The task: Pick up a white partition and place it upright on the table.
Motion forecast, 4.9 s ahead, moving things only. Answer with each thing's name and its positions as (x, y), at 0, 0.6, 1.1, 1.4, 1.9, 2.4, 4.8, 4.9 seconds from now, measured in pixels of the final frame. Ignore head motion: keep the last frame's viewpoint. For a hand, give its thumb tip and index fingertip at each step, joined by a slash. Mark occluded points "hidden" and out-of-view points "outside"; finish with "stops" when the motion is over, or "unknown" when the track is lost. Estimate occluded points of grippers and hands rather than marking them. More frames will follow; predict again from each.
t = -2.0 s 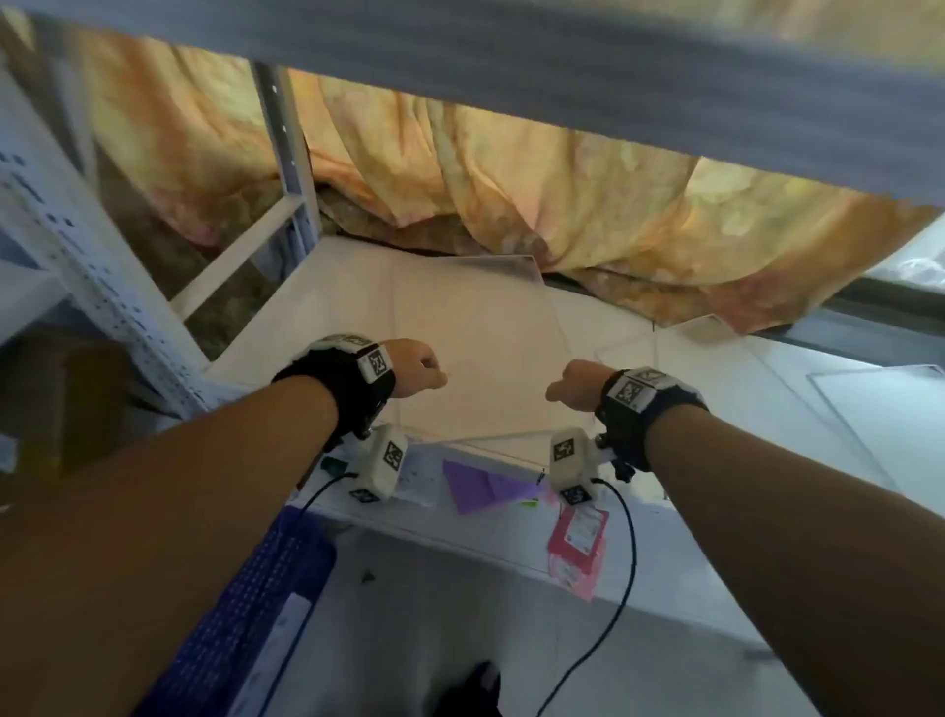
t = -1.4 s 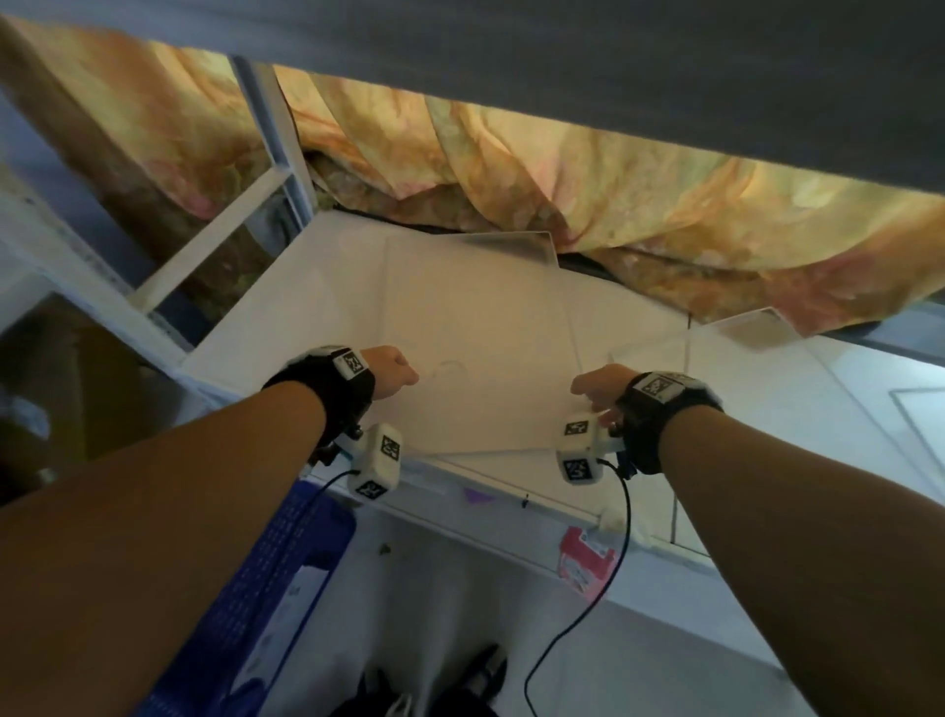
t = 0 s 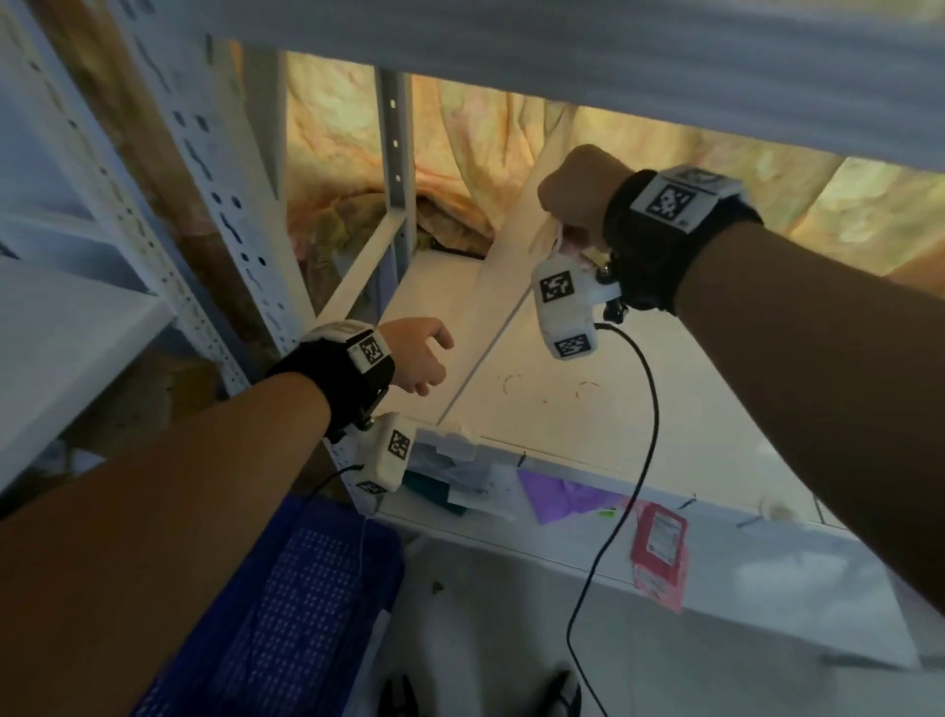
translucent white partition panel: (502, 273) (481, 244) (508, 250) (529, 267) (506, 265) stops
left hand: (443, 377)/(447, 354) (474, 344)/(473, 351) (501, 349)/(491, 308) (435, 411)/(445, 396) (447, 418)/(462, 400) (450, 414)/(453, 417) (464, 440)/(454, 432) (469, 435)/(457, 422)
right hand: (544, 229)/(567, 239) (507, 337)/(507, 340) (473, 391)/(478, 408) (468, 389)/(468, 412) (464, 390)/(467, 412) (460, 387)/(466, 404) (449, 398)/(460, 424) (455, 388)/(465, 410)

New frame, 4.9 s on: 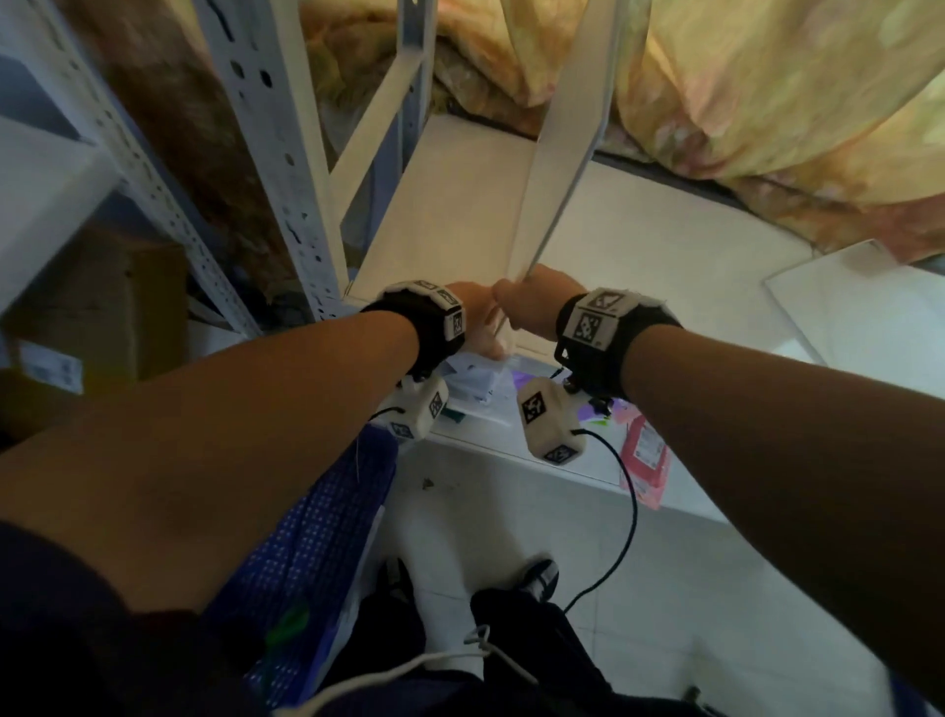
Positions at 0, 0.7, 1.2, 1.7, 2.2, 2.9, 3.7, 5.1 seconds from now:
translucent white partition panel: (569, 133) (575, 136) (569, 149) (557, 168) (549, 176) (543, 199) (544, 193) (835, 260)
left hand: (503, 343)/(486, 329) (507, 346)/(490, 331) (493, 340)/(493, 319) (493, 343)/(484, 344) (511, 306)/(491, 314) (510, 323)/(493, 328) (500, 331)/(488, 345) outside/(912, 405)
right hand: (499, 288)/(507, 315) (488, 303)/(503, 317) (509, 288)/(512, 290) (491, 311)/(509, 328) (490, 361)/(511, 338) (488, 363)/(511, 340) (473, 358)/(505, 330) outside

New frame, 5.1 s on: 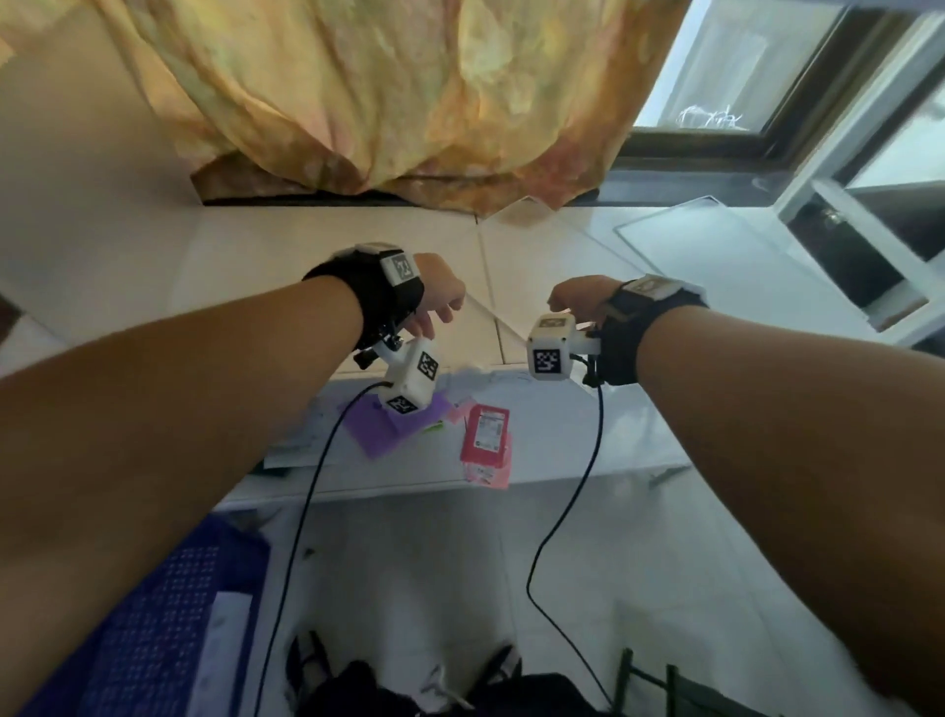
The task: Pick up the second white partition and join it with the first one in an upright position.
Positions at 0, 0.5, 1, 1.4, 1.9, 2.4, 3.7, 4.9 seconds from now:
translucent white partition panel: (539, 273) (539, 273) (546, 293) (555, 265) (538, 166) (527, 172) (522, 205) (520, 213)
left hand: (461, 301)/(456, 313) (529, 314)/(525, 325) (556, 331)/(555, 335) (530, 291)/(528, 288) (470, 270)/(447, 281) (472, 328)/(466, 294) (460, 376)/(459, 331) (488, 364)/(463, 335)
right hand: (561, 298)/(567, 294) (609, 340)/(610, 343) (626, 346)/(619, 363) (608, 294)/(593, 302) (531, 227)/(523, 237) (484, 271)/(482, 287) (477, 313)/(478, 319) (473, 319)/(487, 317)

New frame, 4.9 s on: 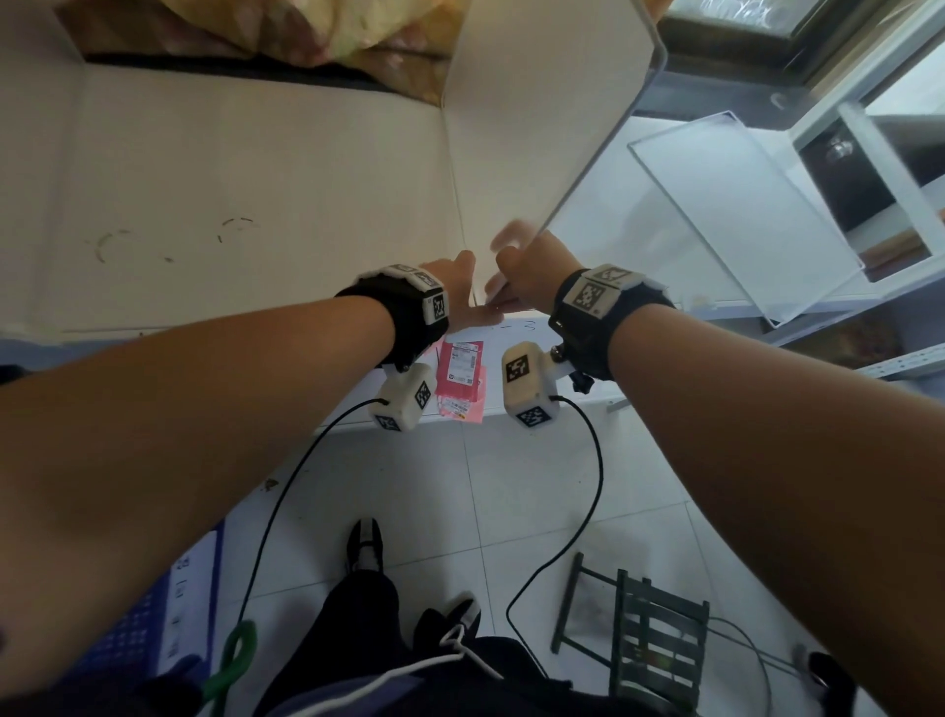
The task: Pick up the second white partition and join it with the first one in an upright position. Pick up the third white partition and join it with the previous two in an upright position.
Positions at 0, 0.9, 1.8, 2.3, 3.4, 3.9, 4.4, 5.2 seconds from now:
translucent white partition panel: (539, 118) (511, 129) (508, 126) (515, 139) (510, 103) stops
left hand: (497, 314)/(465, 275) (485, 321)/(465, 278) (483, 318)/(466, 287) (484, 317)/(470, 287) (504, 312)/(483, 332) (708, 296)/(680, 306) (754, 283)/(729, 283) (761, 291)/(759, 286)
right hand: (487, 261)/(500, 256) (482, 281)/(489, 254) (491, 282)/(486, 267) (490, 300)/(483, 282) (565, 304)/(556, 298) (796, 311)/(772, 293) (835, 305)/(822, 299) (811, 288)/(798, 309)

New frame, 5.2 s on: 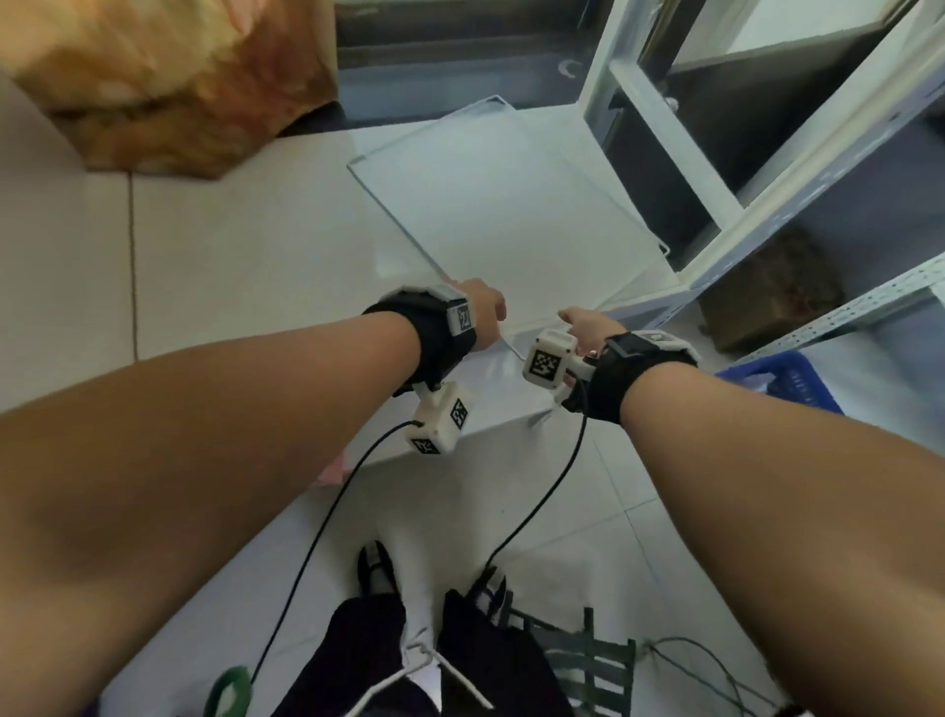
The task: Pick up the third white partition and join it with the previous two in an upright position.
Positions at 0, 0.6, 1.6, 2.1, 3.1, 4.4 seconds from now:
translucent white partition panel: (506, 222) (511, 116) (448, 119) (447, 134) (452, 138) (461, 133)
left hand: (488, 325)/(501, 314) (415, 274)/(446, 250) (434, 366)/(407, 308) (424, 367)/(406, 314) (425, 363)/(402, 318) (444, 345)/(409, 315)
right hand: (555, 309)/(552, 334) (496, 241)/(492, 263) (416, 284)/(422, 295) (417, 278)/(419, 300) (417, 298)/(430, 317) (436, 319)/(440, 306)

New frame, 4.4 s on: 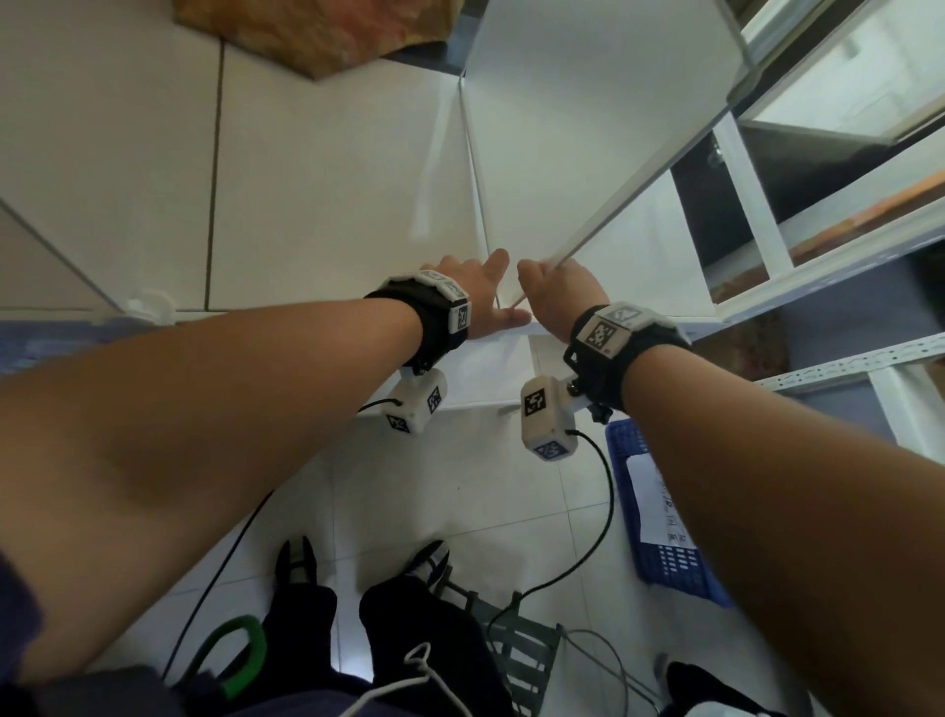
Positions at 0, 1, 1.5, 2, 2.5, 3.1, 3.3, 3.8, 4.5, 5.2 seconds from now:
translucent white partition panel: (583, 118) (573, 85) (577, 102) (568, 118) (571, 115) (570, 114) (567, 118) (571, 118) (570, 131) (546, 74)
left hand: (526, 315)/(492, 277) (521, 292)/(490, 304) (509, 303)/(496, 317) (506, 321)/(483, 293) (507, 322)/(480, 285) (508, 323)/(480, 291) (501, 324)/(480, 288) (491, 333)/(477, 291) (493, 327)/(478, 288) (316, 294)/(288, 302)
right hand: (531, 288)/(533, 277) (516, 273)/(521, 292) (534, 269)/(533, 287) (524, 276)/(522, 298) (521, 280)/(524, 301) (518, 282)/(519, 298) (518, 286)/(523, 301) (515, 283)/(519, 306) (526, 294)/(515, 287) (414, 334)/(422, 334)

